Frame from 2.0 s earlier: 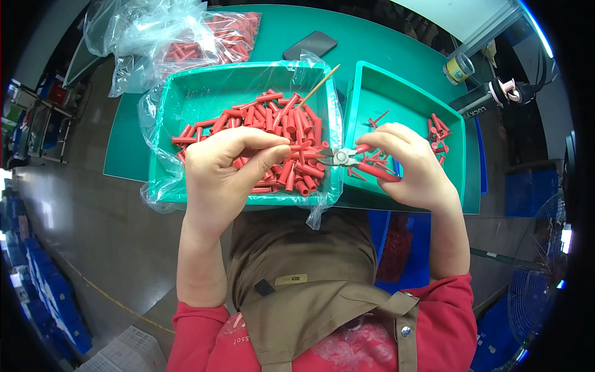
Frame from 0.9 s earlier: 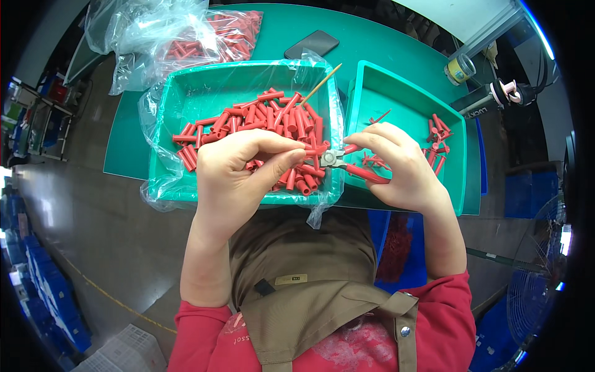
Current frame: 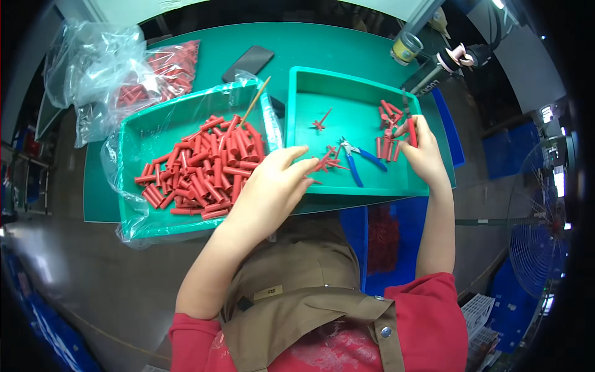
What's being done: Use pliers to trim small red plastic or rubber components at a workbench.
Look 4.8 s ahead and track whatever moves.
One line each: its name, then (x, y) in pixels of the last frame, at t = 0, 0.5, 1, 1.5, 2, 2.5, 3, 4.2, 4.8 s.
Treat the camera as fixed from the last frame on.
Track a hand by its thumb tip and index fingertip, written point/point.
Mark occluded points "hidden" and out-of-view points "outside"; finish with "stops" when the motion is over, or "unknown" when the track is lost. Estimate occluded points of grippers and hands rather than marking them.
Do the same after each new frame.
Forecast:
red-handled cutting pliers: (411, 126) (386, 126) (348, 144) (345, 140) (386, 143) (345, 161) (320, 181) (308, 185) (304, 165)
red sprue with molded tubes: (389, 145) (387, 145) (348, 173) (341, 159) (334, 167) (301, 180) (262, 184) (251, 180) (239, 168)
left hand: (305, 180)/(314, 161) (311, 184)/(321, 167) (322, 161)/(334, 143) (328, 153)/(326, 143) (315, 179)/(309, 161) (270, 181)/(274, 172) (234, 185)/(235, 178) (238, 179)/(238, 170) (221, 176)/(218, 168)
right hand: (399, 143)/(400, 130) (385, 143)/(396, 130) (360, 155)/(360, 138) (359, 151)/(355, 130) (360, 170)/(365, 151) (314, 182)/(321, 163) (339, 187)/(323, 167) (323, 184)/(304, 163) (324, 171)/(307, 151)

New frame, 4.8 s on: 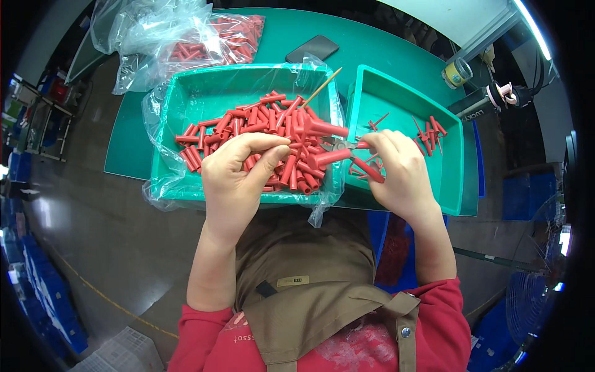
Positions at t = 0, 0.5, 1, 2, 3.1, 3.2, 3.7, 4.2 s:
red-handled cutting pliers: (359, 159) (345, 167) (345, 166) (343, 165) (344, 167) (341, 168) (348, 162) (342, 167)
left hand: (284, 150)/(282, 141) (288, 152)/(289, 144) (292, 152)/(294, 145) (291, 148)/(290, 148) (300, 149)/(299, 146) (299, 148)/(297, 146) (299, 145)/(290, 146) (299, 149)/(294, 151)
right hand: (375, 170)/(366, 146) (369, 172)/(354, 145) (369, 169)/(355, 144) (370, 173)/(355, 146) (369, 174)/(356, 154) (367, 175)/(355, 156) (372, 172)/(359, 143) (365, 177)/(351, 150)

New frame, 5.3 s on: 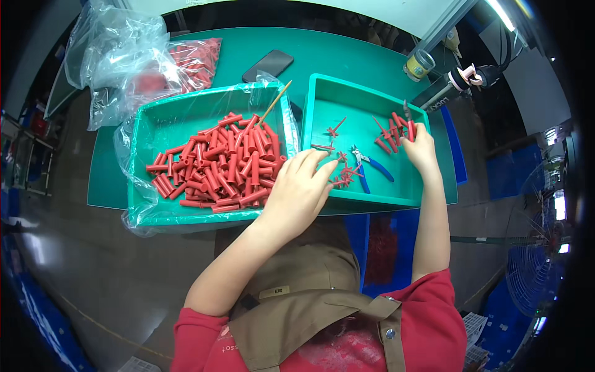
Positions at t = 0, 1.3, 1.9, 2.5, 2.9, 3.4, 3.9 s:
red-handled cutting pliers: (410, 126) (355, 178) (335, 194) (334, 196) (332, 195) (322, 181) (327, 181)
red sprue with molded tubes: (388, 139) (292, 171) (304, 191) (307, 192) (304, 188) (281, 170) (285, 172)
left hand: (327, 186)/(335, 161) (264, 181)/(267, 172) (275, 201)/(277, 191) (277, 202)/(280, 189) (273, 196)/(273, 187) (252, 178)/(248, 171) (254, 178)/(253, 172)
right hand: (403, 135)/(411, 127) (365, 185)/(352, 165) (352, 194)/(331, 175) (346, 196)/(328, 175) (343, 195)/(324, 176) (333, 186)/(319, 168) (346, 189)/(328, 167)

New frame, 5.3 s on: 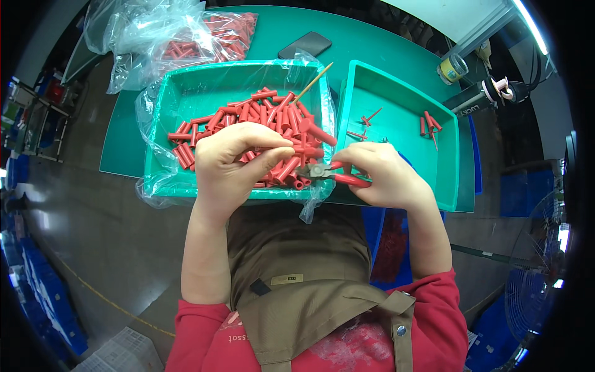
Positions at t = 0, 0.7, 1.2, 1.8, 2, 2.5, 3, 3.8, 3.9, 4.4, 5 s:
red-handled cutting pliers: (333, 173) (341, 169) (342, 169) (345, 162) (339, 167) (336, 167) (332, 172) (396, 137) (401, 140) (338, 136) (376, 140)
right hand: (353, 182)/(336, 163) (361, 177)/(345, 153) (360, 176)/(346, 155) (366, 171)/(351, 149) (363, 173)/(346, 148) (355, 177)/(336, 153) (352, 181)/(336, 161) (372, 141)/(385, 123) (382, 144)/(399, 120) (315, 145)/(321, 135) (345, 151)/(355, 134)

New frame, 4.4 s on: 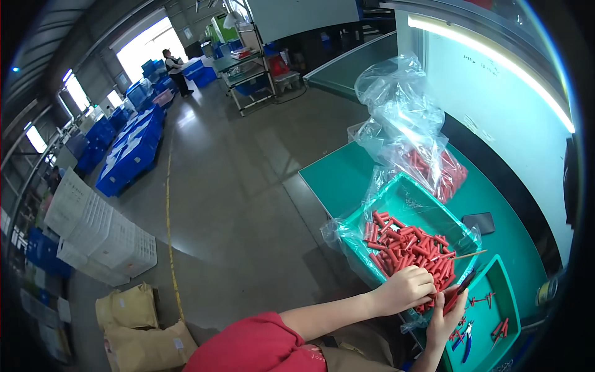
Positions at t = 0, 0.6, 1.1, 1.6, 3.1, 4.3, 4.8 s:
red-handled cutting pliers: (456, 296) (470, 313) (463, 329) (467, 307) (409, 326) (406, 332) (405, 330)
red flanged plastic tube: hidden (443, 306) (442, 308) (443, 302) (400, 306) (400, 313) (396, 314)
left hand: (428, 300)/(430, 291) (435, 307)/(439, 300) (435, 303)/(436, 301) (434, 301)/(438, 296) (400, 310)/(403, 299) (402, 322)/(401, 308) (401, 321)/(401, 308)
right hand: (441, 292)/(448, 289) (450, 308)/(462, 302) (442, 313)/(457, 313) (442, 307)/(457, 298) (410, 336)/(427, 313) (414, 337)/(425, 319) (410, 339)/(426, 312)

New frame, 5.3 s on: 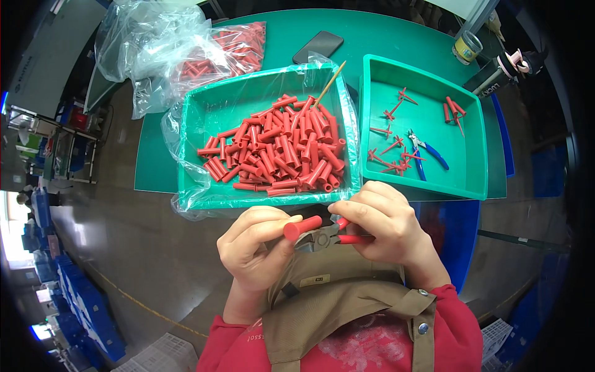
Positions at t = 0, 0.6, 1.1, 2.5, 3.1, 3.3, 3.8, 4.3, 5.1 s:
red-handled cutting pliers: (335, 236) (336, 232) (337, 236) (391, 193) (451, 111) (466, 118) (383, 176) (391, 193) (368, 189)
red sprue with molded tubes: (454, 111) (454, 111) (454, 111) (454, 111) (454, 111) (454, 112) (327, 174) (301, 166) (317, 202)
red flanged plastic tube: (302, 228) (298, 239) (301, 240) (352, 266) hidden hidden hidden hidden hidden
left hand: (306, 230)/(291, 221) (313, 238)/(298, 226) (314, 243)/(296, 231) (347, 271)/(350, 258) (303, 179)/(301, 161) (331, 187)/(333, 169) (337, 181)/(340, 168) (282, 178)/(276, 173) (315, 194)/(315, 186)
right hand: (353, 222)/(334, 207) (349, 229)/(331, 200) (355, 227)/(338, 208) (362, 239)/(357, 217) (452, 119)/(453, 112) (454, 123)/(456, 114) (338, 191)/(351, 175) (385, 198)/(381, 173) (383, 192)/(363, 169)

